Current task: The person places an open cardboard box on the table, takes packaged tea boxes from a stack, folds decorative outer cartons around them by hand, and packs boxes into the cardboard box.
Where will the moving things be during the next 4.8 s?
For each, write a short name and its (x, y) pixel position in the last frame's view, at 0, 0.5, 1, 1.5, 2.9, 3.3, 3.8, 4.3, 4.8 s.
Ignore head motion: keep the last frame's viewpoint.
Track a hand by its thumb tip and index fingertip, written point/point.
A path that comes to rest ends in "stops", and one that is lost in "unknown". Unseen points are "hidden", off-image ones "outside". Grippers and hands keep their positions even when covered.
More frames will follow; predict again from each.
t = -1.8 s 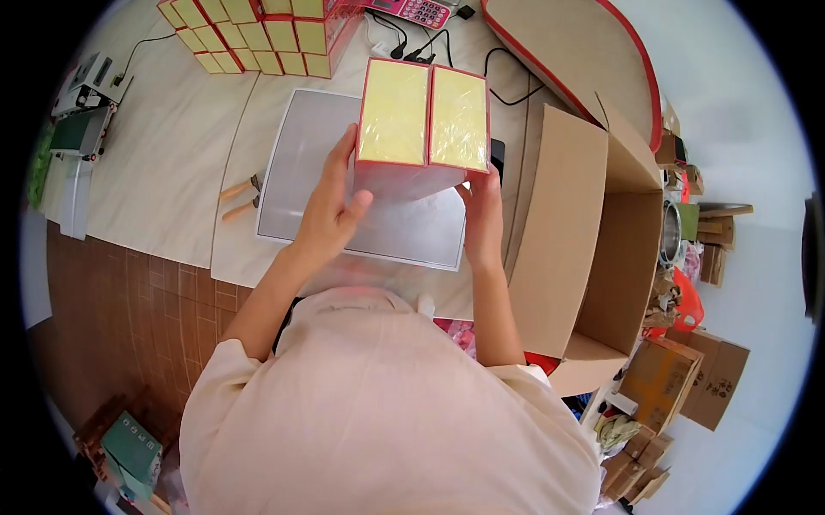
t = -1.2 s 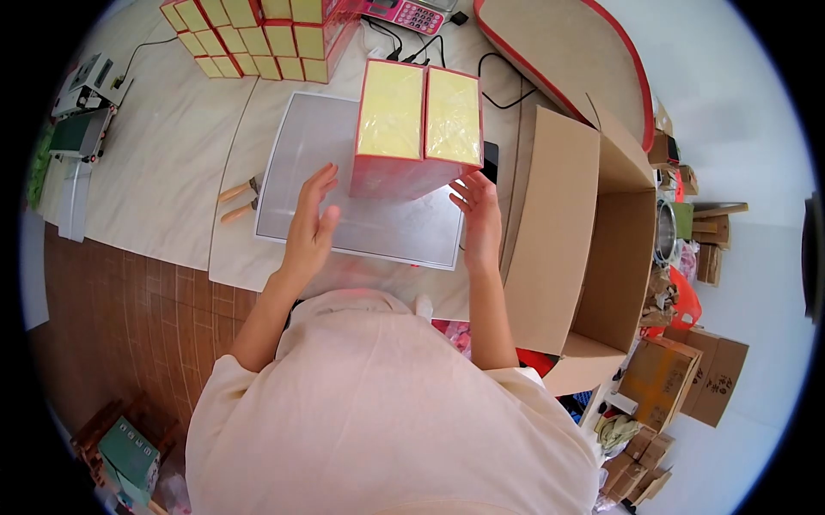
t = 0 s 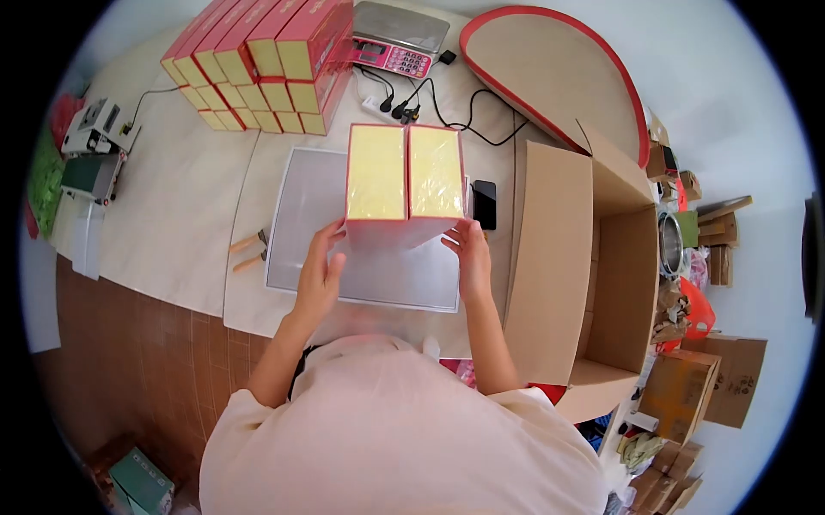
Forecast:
red shrink-wrapped tea box with yellow ends: (378, 180) (359, 185) (345, 202) (343, 205) (259, 262) (246, 257) (258, 254) (450, 270) (431, 316)
red shrink-wrapped tea box with yellow ends: (434, 179) (415, 188) (413, 198) (412, 201) (411, 339) (381, 307) (458, 316) (552, 393) (569, 427)
left hand: (344, 252)/(339, 222) (341, 205)/(335, 191) (347, 198)/(346, 185) (351, 196)/(352, 184) (234, 252)/(254, 239) (192, 257)/(226, 234) (206, 251)/(233, 235) (413, 297)/(408, 228) (431, 358)/(470, 338)
right hand: (479, 221)/(453, 213) (477, 201)/(453, 197) (453, 174)/(437, 172) (446, 172)/(432, 166) (418, 333)/(423, 294) (382, 300)/(378, 258) (481, 271)/(457, 265) (557, 353)/(547, 345) (584, 401)/(582, 391)

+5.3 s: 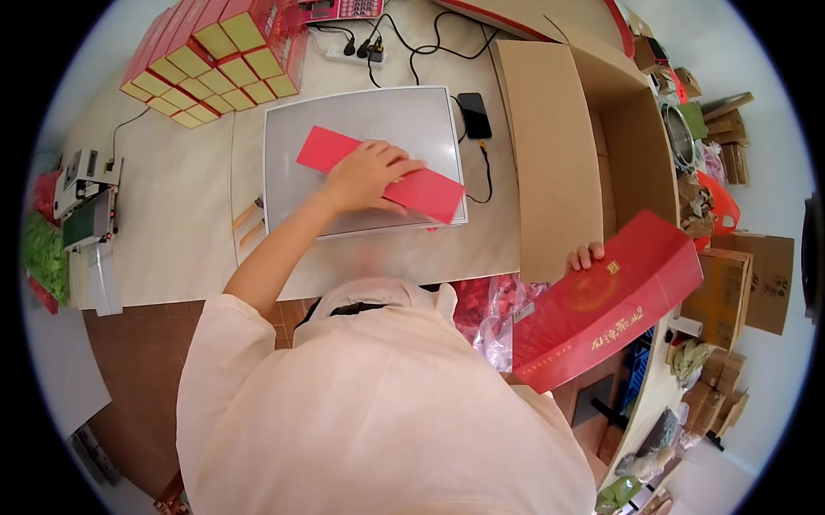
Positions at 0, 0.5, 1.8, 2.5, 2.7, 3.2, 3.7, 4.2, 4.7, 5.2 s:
red shrink-wrapped tea box with yellow ends: (380, 178) (279, 215) (355, 268) stops
red shrink-wrapped tea box with yellow ends: (606, 304) (508, 216) (351, 175) (322, 125) (336, 144) (378, 215) (358, 217) (375, 222) (379, 208) (400, 152)
left hand: (402, 216)/(422, 168) (315, 231)/(296, 171) (381, 286)/(378, 247) (324, 272)/(323, 259) (314, 276)/(314, 263) (287, 274)/(286, 262) (294, 223)/(304, 196) (319, 220)/(306, 195) (309, 213)/(307, 190) (296, 252)/(293, 238)
right hand: (614, 268)/(606, 254) (547, 199)/(543, 177) (374, 217)/(345, 151) (326, 146)/(309, 105) (349, 173)/(326, 129) (397, 248)/(372, 195) (424, 190)/(377, 196) (433, 206)/(389, 208) (432, 186)/(392, 190) (387, 173)/(401, 127)

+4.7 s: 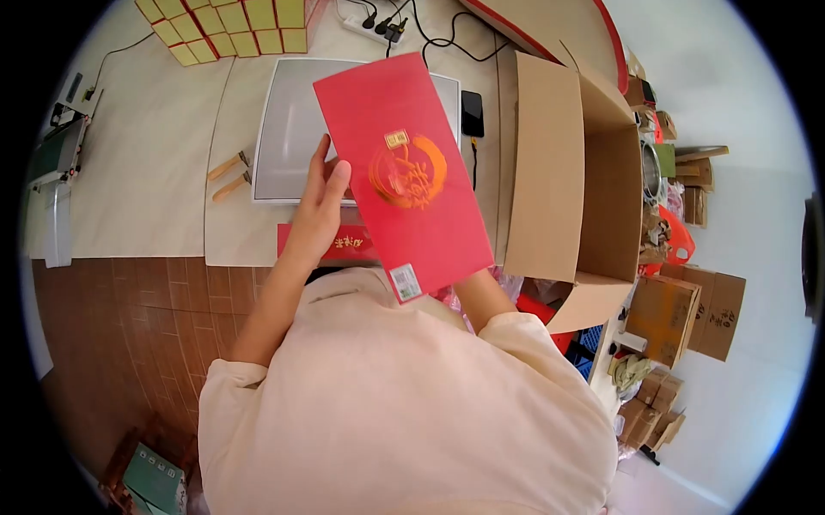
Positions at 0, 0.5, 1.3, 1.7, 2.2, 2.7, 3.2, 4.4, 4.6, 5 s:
red shrink-wrapped tea box with yellow ends: (404, 176) (418, 129) (352, 129) (367, 159) (344, 148) (345, 132) (364, 138) (318, 83) (328, 98) (379, 161)
left hand: (343, 163)/(330, 142) (294, 210)/(289, 194) (267, 177)/(272, 163) (319, 146)/(310, 135) (315, 147)/(278, 132) (339, 152)/(289, 140) (275, 182)/(246, 170) (238, 214)/(228, 203) (237, 220)/(227, 208) (248, 221)/(240, 207)
right hand: (455, 167)/(411, 163) (399, 147)/(426, 106) (403, 99)/(357, 109) (401, 143)/(366, 146) (421, 145)/(393, 147) (342, 182)/(375, 96) (366, 177)/(362, 112) (312, 105)/(303, 60) (321, 120)/(314, 73) (375, 192)/(369, 137)

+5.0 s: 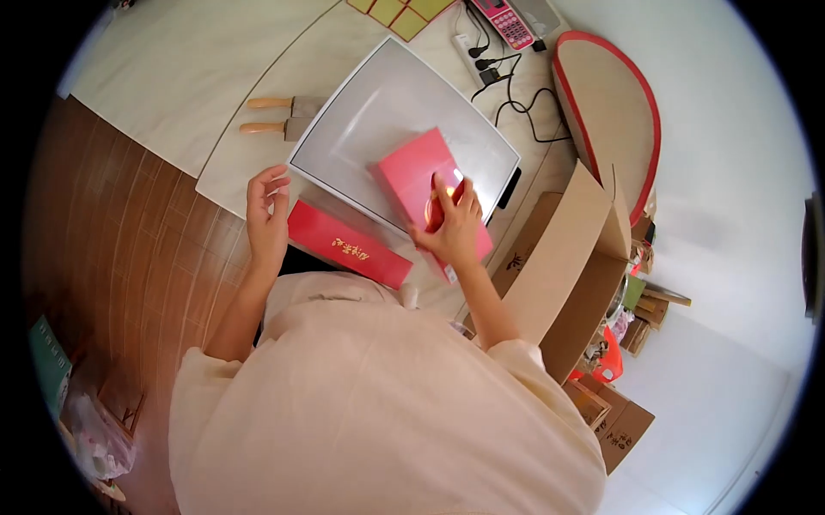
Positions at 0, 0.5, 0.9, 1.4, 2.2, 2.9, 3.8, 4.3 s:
red shrink-wrapped tea box with yellow ends: (349, 247) (349, 247) (349, 247) (349, 247) (349, 247) (358, 249) (329, 248) (395, 235)
red shrink-wrapped tea box with yellow ends: (434, 203) (488, 256) (455, 256) (464, 251) (539, 267) (584, 279) (589, 272) (586, 279)
left hand: (282, 188)/(281, 169) (347, 194)/(355, 174) (439, 229)/(416, 178) (452, 207)/(441, 189) (527, 263)/(521, 205) (391, 235)/(391, 230) (335, 258)/(351, 224) (398, 263)/(404, 201)
right hand: (413, 227)/(439, 177) (513, 249)/(466, 214) (472, 261)/(432, 227) (478, 258)/(441, 232) (551, 306)/(542, 280) (579, 284)/(593, 294) (579, 267)/(586, 266) (613, 250)/(618, 241)

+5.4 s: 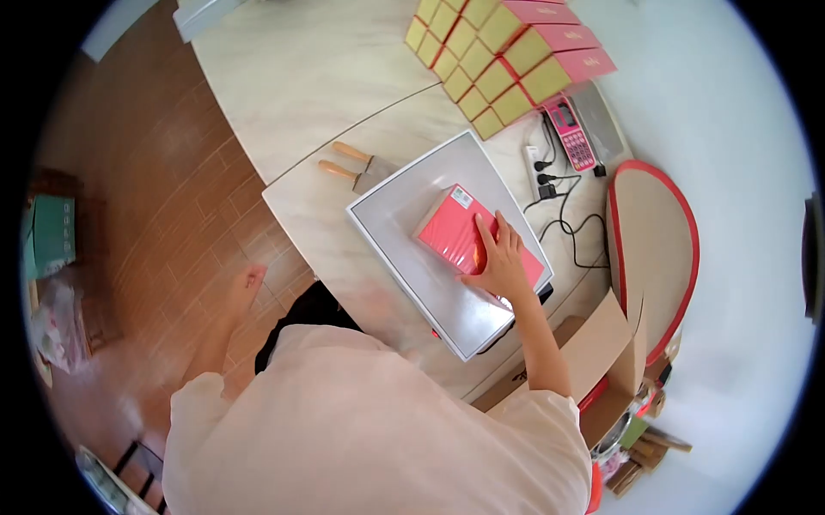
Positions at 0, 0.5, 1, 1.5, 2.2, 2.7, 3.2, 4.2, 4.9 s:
red shrink-wrapped tea box with yellow ends: (477, 242) (472, 200) (473, 234) (448, 301) (458, 311) (432, 221) (453, 232) (474, 253) (499, 201)
left hand: (262, 275)/(264, 270) (266, 311)/(266, 309) (277, 296)/(281, 293) (315, 238)/(323, 234) (453, 289)/(448, 252) (413, 221)/(389, 184) (445, 256)/(416, 207) (364, 237)/(356, 209) (328, 233)/(326, 213)
right hand: (460, 279)/(478, 216) (456, 211)/(479, 168) (449, 239)/(481, 202) (436, 315)/(479, 272) (489, 314)/(470, 292) (482, 290)/(500, 272) (428, 285)/(495, 237) (438, 275)/(497, 239) (479, 205)/(513, 176)

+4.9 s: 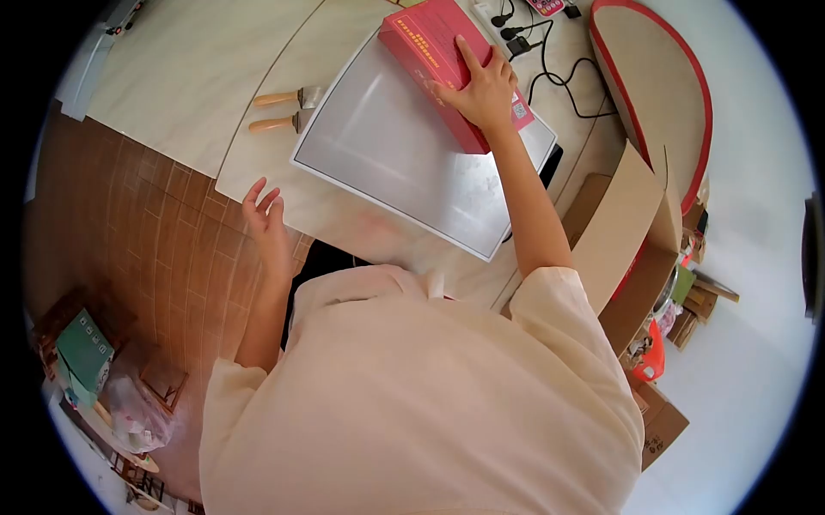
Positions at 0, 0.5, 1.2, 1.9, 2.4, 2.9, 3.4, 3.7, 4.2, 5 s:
red shrink-wrapped tea box with yellow ends: (455, 75) (459, 149) (464, 235) (455, 277) (446, 264) (536, 291) (504, 274) (496, 241) (531, 231) (492, 190)
left hand: (277, 201)/(266, 181) (281, 220)/(273, 199) (420, 221)/(428, 197) (440, 292)/(417, 273) (431, 271)/(412, 252) (472, 333)/(482, 274) (447, 292)/(445, 228) (465, 274)/(449, 209) (493, 265)/(490, 192) (460, 204)/(461, 163)
right hand: (433, 88)/(462, 40) (439, 173)/(469, 120) (528, 261)/(496, 232) (419, 256)/(477, 213) (407, 236)/(469, 191) (598, 283)/(576, 218) (569, 228)/(541, 187) (589, 209)/(560, 174) (592, 206)/(565, 174) (585, 248)/(556, 207)

